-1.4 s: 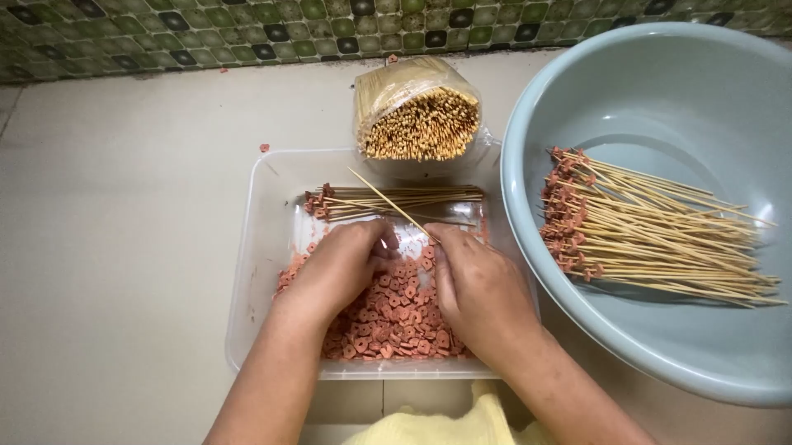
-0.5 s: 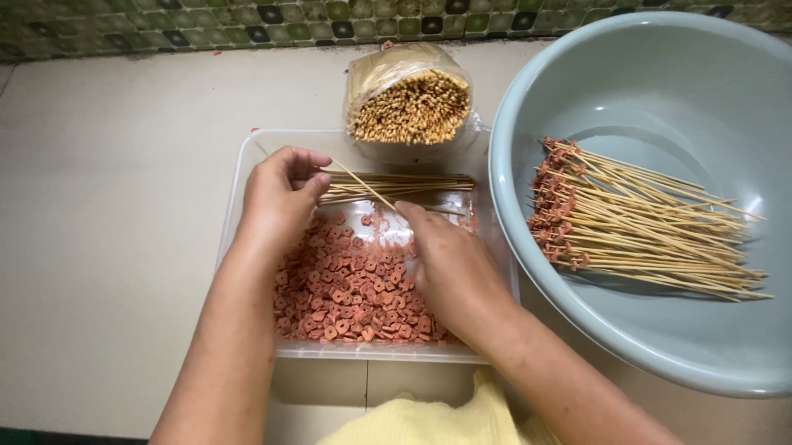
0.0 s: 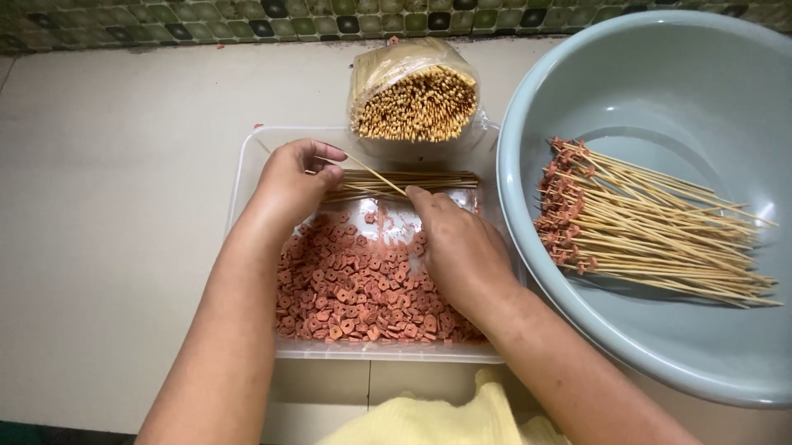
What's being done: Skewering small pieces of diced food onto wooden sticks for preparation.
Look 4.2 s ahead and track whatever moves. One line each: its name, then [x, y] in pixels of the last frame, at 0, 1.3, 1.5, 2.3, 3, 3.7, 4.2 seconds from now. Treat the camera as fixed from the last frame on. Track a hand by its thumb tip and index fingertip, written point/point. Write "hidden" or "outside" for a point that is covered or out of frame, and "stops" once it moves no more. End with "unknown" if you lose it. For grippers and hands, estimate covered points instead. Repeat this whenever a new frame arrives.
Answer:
thin bamboo skewer: [382, 178] [380, 192] [383, 196] [389, 200] hidden hidden hidden
left hand: [335, 175]/[342, 158] [351, 183]/[350, 171] [365, 187]/[356, 175] [345, 207]/[364, 213] [349, 212]/[349, 192] [390, 145]/[396, 129] [394, 137]/[390, 142]
right hand: [451, 230]/[410, 194] [442, 231]/[410, 203] [442, 231]/[412, 206] [431, 231]/[409, 206] [431, 236]/[409, 210] [419, 236]/[407, 211] [419, 238]/[407, 215]

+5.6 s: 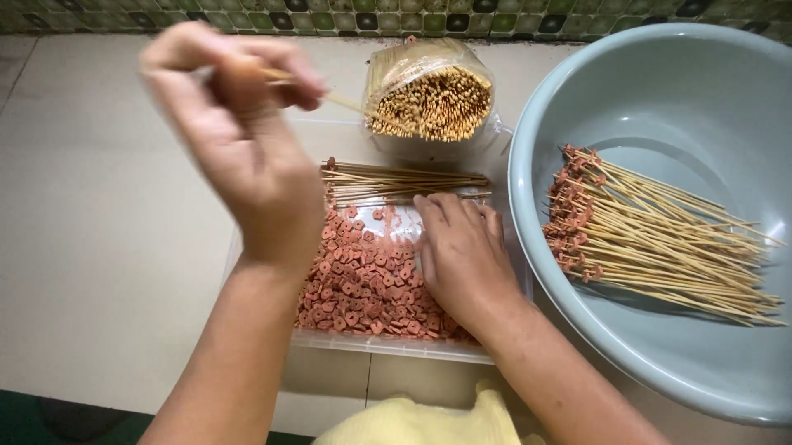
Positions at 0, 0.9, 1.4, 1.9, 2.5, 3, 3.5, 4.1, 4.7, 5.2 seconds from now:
thin bamboo skewer: [324, 95] [385, 174] [379, 186] stops
left hand: [235, 57]/[244, 63] [381, 182]/[339, 160] [423, 281]/[418, 242] [440, 308]/[430, 262] [424, 310]/[422, 280] [420, 303]/[420, 284] [420, 297]/[421, 282] [410, 298]/[415, 291] [407, 289]/[412, 285] [413, 292]/[414, 292]
right hand: [426, 241]/[417, 197] [452, 223]/[424, 196] [446, 227]/[418, 206] [436, 229]/[418, 211] [438, 230]/[417, 211] [434, 234]/[417, 213] [430, 233]/[418, 218] [434, 241]/[419, 216] stops

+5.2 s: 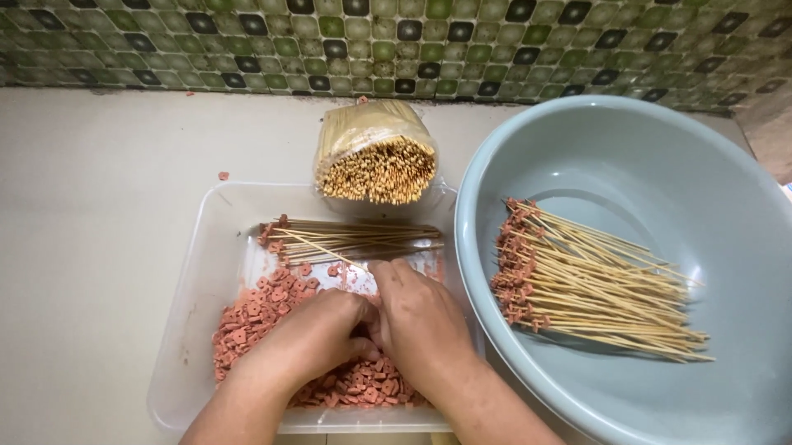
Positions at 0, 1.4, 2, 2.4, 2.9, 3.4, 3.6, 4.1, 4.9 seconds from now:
left hand: [369, 356]/[371, 356] [375, 353]/[372, 339] [377, 356]/[373, 345] [371, 354]/[368, 349] [366, 352]/[373, 347] [377, 353]/[379, 334] [394, 373]/[386, 342] [383, 364]/[381, 341] [374, 358]/[377, 354]
right hand: [388, 302]/[374, 277] [384, 295]/[372, 274] [387, 294]/[373, 274] [389, 301]/[377, 279] [394, 305]/[380, 292] [384, 293]/[379, 284] [384, 291]/[376, 279] [385, 291]/[374, 276] [389, 298]/[374, 268]

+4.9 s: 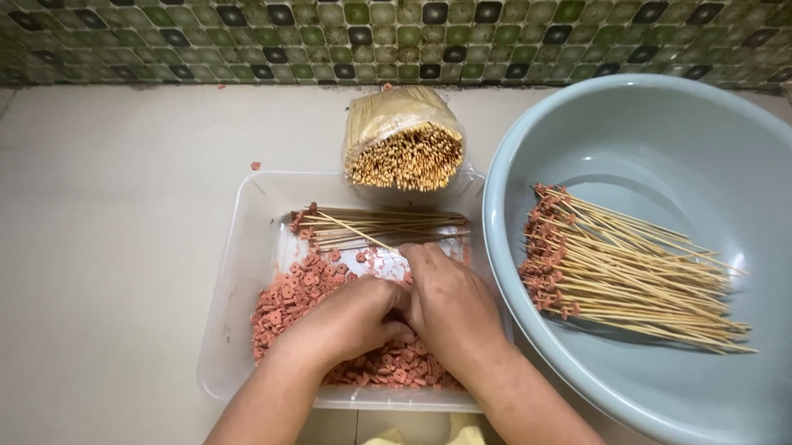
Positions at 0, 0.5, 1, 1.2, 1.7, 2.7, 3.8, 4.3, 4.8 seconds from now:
left hand: [404, 340]/[407, 336] [392, 321]/[404, 325] [390, 317]/[396, 323] [391, 319]/[401, 323] [388, 314]/[392, 319] [385, 313]/[399, 320] [395, 318]/[399, 313] [382, 315]/[398, 322] [387, 315]/[401, 321]
right hand: [418, 282]/[403, 253] [418, 286]/[404, 257] [423, 285]/[403, 261] [424, 285]/[404, 262] [417, 287]/[403, 267] [423, 284]/[404, 268] [417, 280]/[403, 270] [420, 285]/[406, 273] [417, 286]/[406, 279]

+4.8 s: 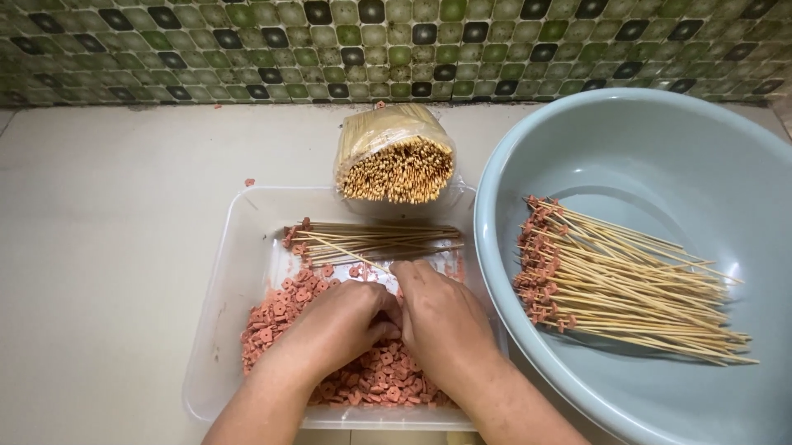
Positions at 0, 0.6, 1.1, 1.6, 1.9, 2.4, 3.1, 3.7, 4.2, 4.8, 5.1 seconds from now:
left hand: [381, 329]/[396, 334] [380, 330]/[393, 333] [375, 325]/[398, 330] [328, 234]/[325, 221] [310, 232]/[300, 212] [301, 234]/[294, 214] [305, 233]/[300, 217] [308, 236]/[295, 218] [315, 237]/[311, 221] [320, 240]/[321, 226] [317, 243]/[321, 227]
right hand: [411, 298]/[400, 291] [415, 300]/[397, 285] [410, 298]/[404, 295] [415, 299]/[382, 249] [409, 297]/[373, 259] [410, 298]/[372, 261] [413, 302]/[375, 268] stops

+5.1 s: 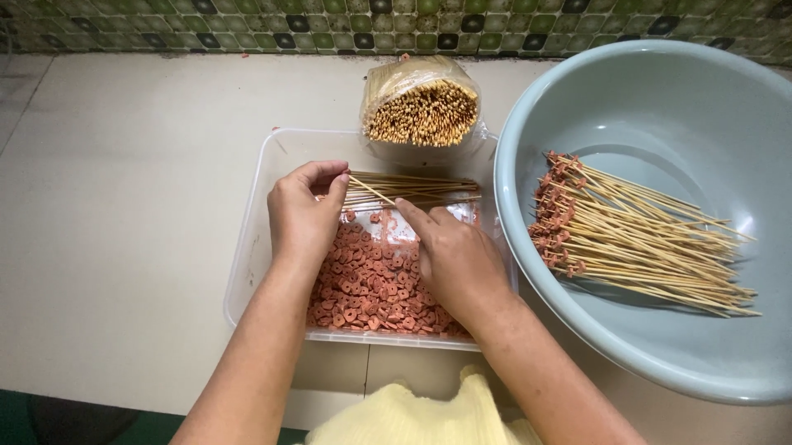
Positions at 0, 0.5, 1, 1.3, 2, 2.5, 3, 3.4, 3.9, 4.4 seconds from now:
thin bamboo skewer: [377, 194] [380, 192] [382, 193] [382, 193] [397, 205] hidden hidden hidden hidden hidden
left hand: [342, 181]/[346, 167] [347, 182]/[349, 165] [349, 182]/[351, 166] [347, 181]/[351, 165] [375, 209]/[387, 210] [349, 185]/[352, 196] [380, 182]/[370, 174] [390, 140]/[385, 130] [391, 137]/[387, 143] [394, 142]/[389, 138]
right hand: [429, 236]/[399, 205] [431, 234]/[401, 206] [434, 234]/[404, 206] [431, 231]/[405, 202] [431, 237]/[405, 214] [428, 238]/[419, 203] [433, 236]/[413, 211] stops

